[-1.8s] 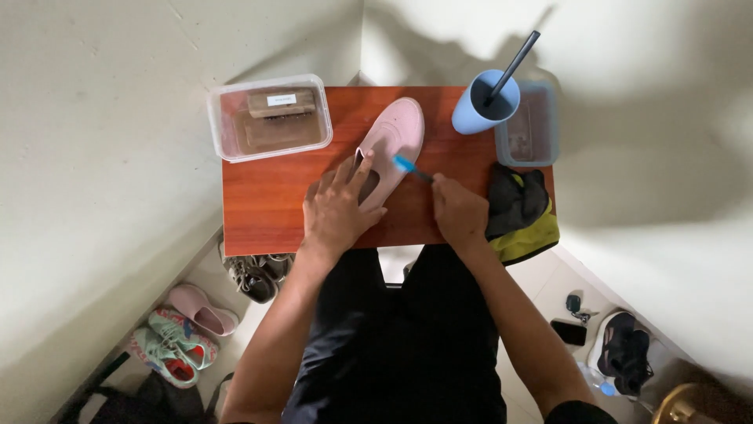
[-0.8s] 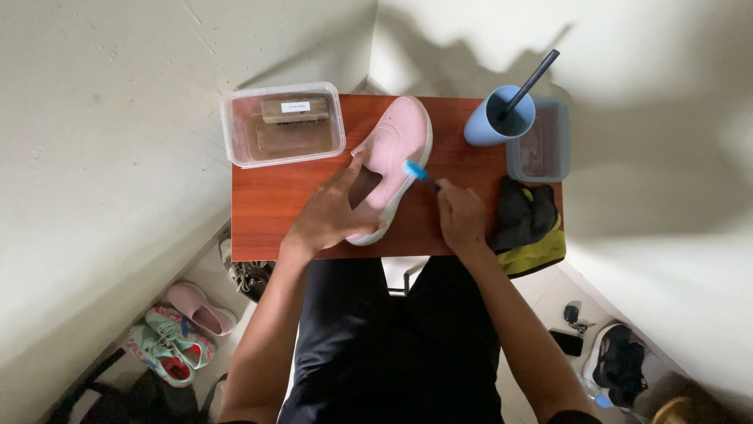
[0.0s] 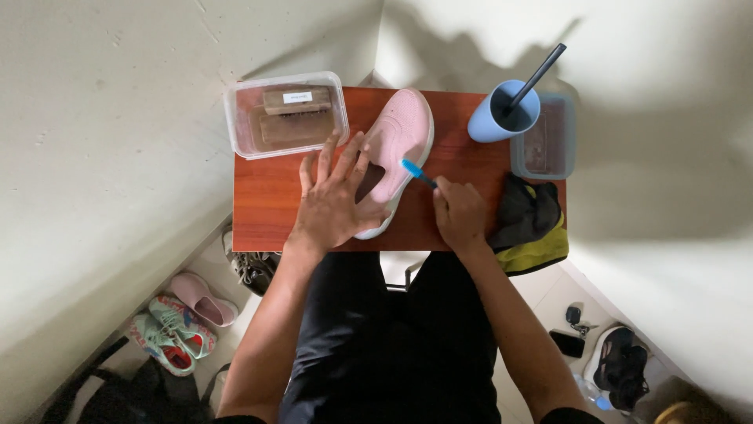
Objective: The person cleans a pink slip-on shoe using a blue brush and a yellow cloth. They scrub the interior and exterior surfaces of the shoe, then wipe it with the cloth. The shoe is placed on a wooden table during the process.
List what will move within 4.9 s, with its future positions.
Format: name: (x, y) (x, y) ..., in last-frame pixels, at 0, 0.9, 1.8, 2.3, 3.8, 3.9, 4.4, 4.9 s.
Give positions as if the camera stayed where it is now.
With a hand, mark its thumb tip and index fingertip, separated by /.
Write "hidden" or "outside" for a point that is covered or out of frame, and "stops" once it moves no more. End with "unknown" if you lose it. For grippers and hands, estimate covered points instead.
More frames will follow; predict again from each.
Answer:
blue toothbrush: (427, 180) (436, 167) (414, 196) (429, 180) (421, 188) (440, 167) (435, 173) (411, 203)
right hand: (435, 190)/(435, 179) (444, 179)/(444, 167) (421, 199)/(423, 192) (437, 188)/(439, 178) (428, 195)/(431, 184) (447, 181)/(448, 170) (441, 182)/(443, 172) (415, 207)/(418, 194)

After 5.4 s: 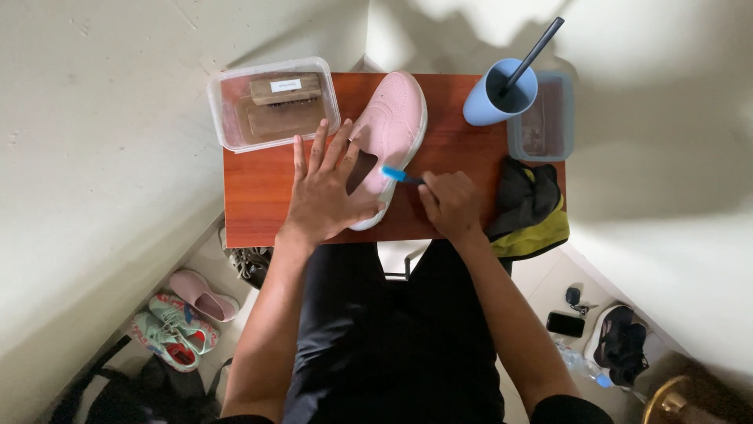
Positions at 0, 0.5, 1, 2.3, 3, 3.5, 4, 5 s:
blue toothbrush: (413, 180) (429, 159) (419, 172) (428, 157) (433, 154) (429, 154) (417, 171) (424, 161)
left hand: (384, 210)/(360, 138) (383, 208)/(360, 140) (375, 180)/(358, 140) stops
right hand: (416, 186)/(422, 173) (432, 168)/(437, 159) (424, 182)/(428, 167) (429, 169)/(438, 155) (438, 169)/(446, 153) (433, 169)/(441, 156) (419, 182)/(426, 165) (428, 171)/(434, 159)

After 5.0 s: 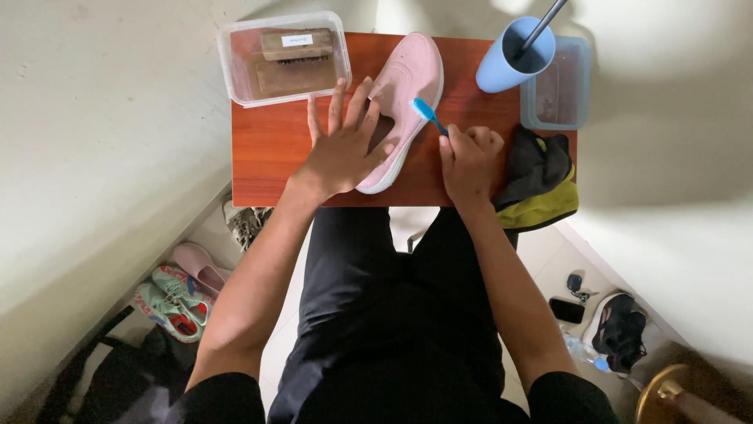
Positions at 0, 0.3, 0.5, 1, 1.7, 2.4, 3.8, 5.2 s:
pink slip-on shoe: (400, 110) (400, 110) (400, 110) (402, 112) (426, 130) (418, 130) (407, 118) (417, 114)
blue toothbrush: (438, 125) (436, 129) (431, 132) (431, 136) (471, 138) (432, 166) (459, 126) (426, 156)
left hand: (390, 145)/(375, 100) (387, 146)/(368, 104) (387, 146)/(368, 103) (390, 148)/(372, 106) (411, 169)/(408, 119) (403, 171)/(401, 127) (389, 175)/(385, 99) (403, 183)/(403, 111)
right hand: (441, 135)/(447, 124) (442, 139)/(446, 136) (438, 142)/(444, 133) (438, 146)/(445, 134) (476, 159)/(477, 149) (442, 184)/(445, 166) (466, 145)/(464, 125) (436, 173)/(439, 156)

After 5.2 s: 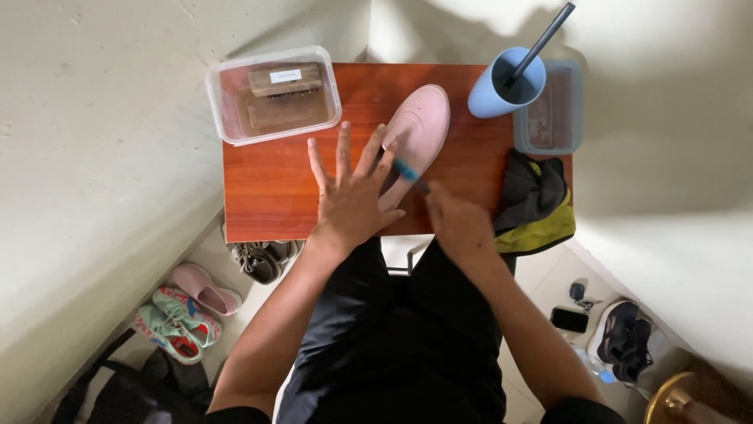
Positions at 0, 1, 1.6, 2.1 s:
blue toothbrush: (420, 185) (433, 168) (453, 141) (443, 148)
left hand: (397, 214)/(395, 145) (384, 209)/(374, 128) stops
right hand: (430, 202)/(433, 184) (440, 180)/(439, 161) (456, 156)/(459, 138) (449, 165)/(452, 146)

